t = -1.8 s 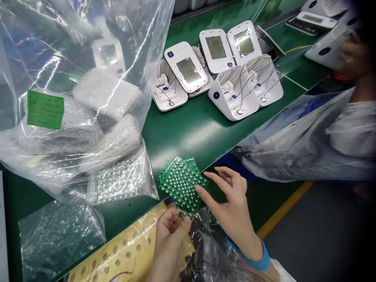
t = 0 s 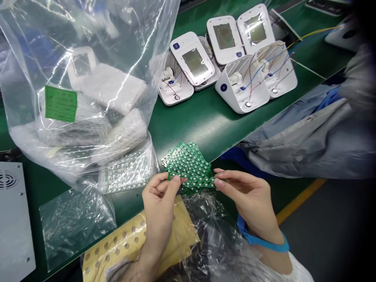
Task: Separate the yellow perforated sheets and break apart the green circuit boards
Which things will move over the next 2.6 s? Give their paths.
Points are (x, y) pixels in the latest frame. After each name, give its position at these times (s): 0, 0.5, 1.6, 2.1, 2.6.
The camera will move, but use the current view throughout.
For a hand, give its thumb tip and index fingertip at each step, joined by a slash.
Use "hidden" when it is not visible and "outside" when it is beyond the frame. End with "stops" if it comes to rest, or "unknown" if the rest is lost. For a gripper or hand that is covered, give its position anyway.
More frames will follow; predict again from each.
narrow green circuit board strip: (192, 182) (192, 178) (187, 170) hidden hidden
stack of green circuit boards: (187, 164) (187, 164) (187, 164) (193, 170) (192, 171)
left hand: (179, 174)/(172, 175) (186, 175)/(176, 175) (186, 171)/(188, 168) (179, 171)/(174, 153) (164, 156)/(155, 139)
right hand: (213, 181)/(217, 177) (211, 177)/(213, 173) (200, 167)/(201, 168) (214, 166)/(211, 160) (213, 172)/(207, 158)

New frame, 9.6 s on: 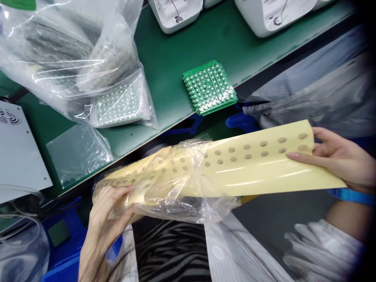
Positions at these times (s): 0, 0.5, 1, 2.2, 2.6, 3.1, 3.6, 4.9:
clear bag of yellow sheets: (162, 182) (150, 183) (86, 220) stops
yellow perforated sheet: (229, 166) (228, 183) (223, 244) (145, 209) (155, 196) (151, 196) (145, 196) (129, 206)
left hand: (135, 202)/(131, 191) (141, 198)/(139, 176) (30, 253)/(65, 192) (102, 233)/(102, 218) (115, 228)/(110, 205) (128, 227)/(123, 201) (137, 222)/(134, 197) (172, 220)/(157, 176)

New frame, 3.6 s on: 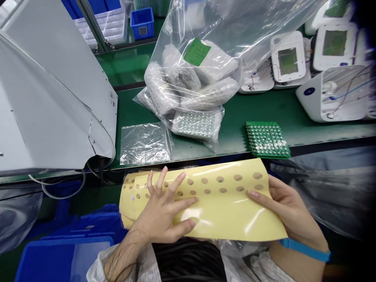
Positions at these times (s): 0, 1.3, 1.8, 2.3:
clear bag of yellow sheets: (127, 200) (127, 200) (127, 200) (189, 202)
yellow perforated sheet: (207, 201) (191, 203) (262, 218) (313, 229)
left hand: (192, 221)/(200, 197) (246, 229)/(240, 188) unknown
right hand: (247, 192)/(245, 178) (227, 193)/(220, 177) unknown

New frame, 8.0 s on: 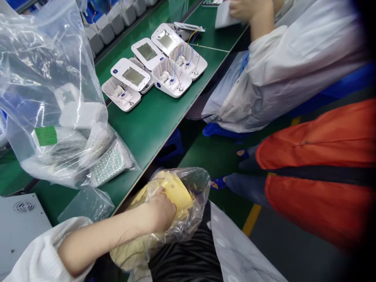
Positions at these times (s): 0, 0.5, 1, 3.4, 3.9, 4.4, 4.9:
clear bag of yellow sheets: (164, 211) (155, 208) (157, 212) (132, 248) stops
yellow perforated sheet: hidden hidden hidden hidden (96, 180) (87, 218) (77, 233)
yellow perforated sheet: hidden hidden hidden outside (84, 231) (81, 251) hidden
left hand: (166, 216)/(167, 213) (172, 224)/(173, 220) (158, 233)/(157, 235) unknown

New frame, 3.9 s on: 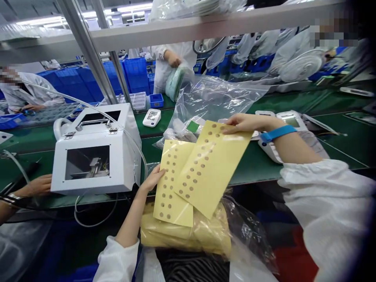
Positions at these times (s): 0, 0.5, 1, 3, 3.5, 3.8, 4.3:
clear bag of yellow sheets: (191, 231) (191, 231) (191, 231) (215, 228) (215, 227) (214, 226) (209, 227)
yellow perforated sheet: (213, 166) (184, 179) (169, 181) (179, 174) stops
yellow perforated sheet: (173, 184) (161, 192) hidden hidden hidden hidden hidden
left hand: (169, 168)/(170, 164) (166, 164)/(170, 164) (160, 170)/(155, 163) (221, 236)/(219, 245) (246, 248)/(232, 236) (228, 226)/(226, 231) (213, 220)/(213, 225)
right hand: (222, 130)/(222, 136) (188, 147)/(190, 147) (165, 147)/(163, 139) (242, 226)/(237, 225) (231, 227)/(237, 240) (229, 235)/(222, 233) (221, 222)/(227, 230)

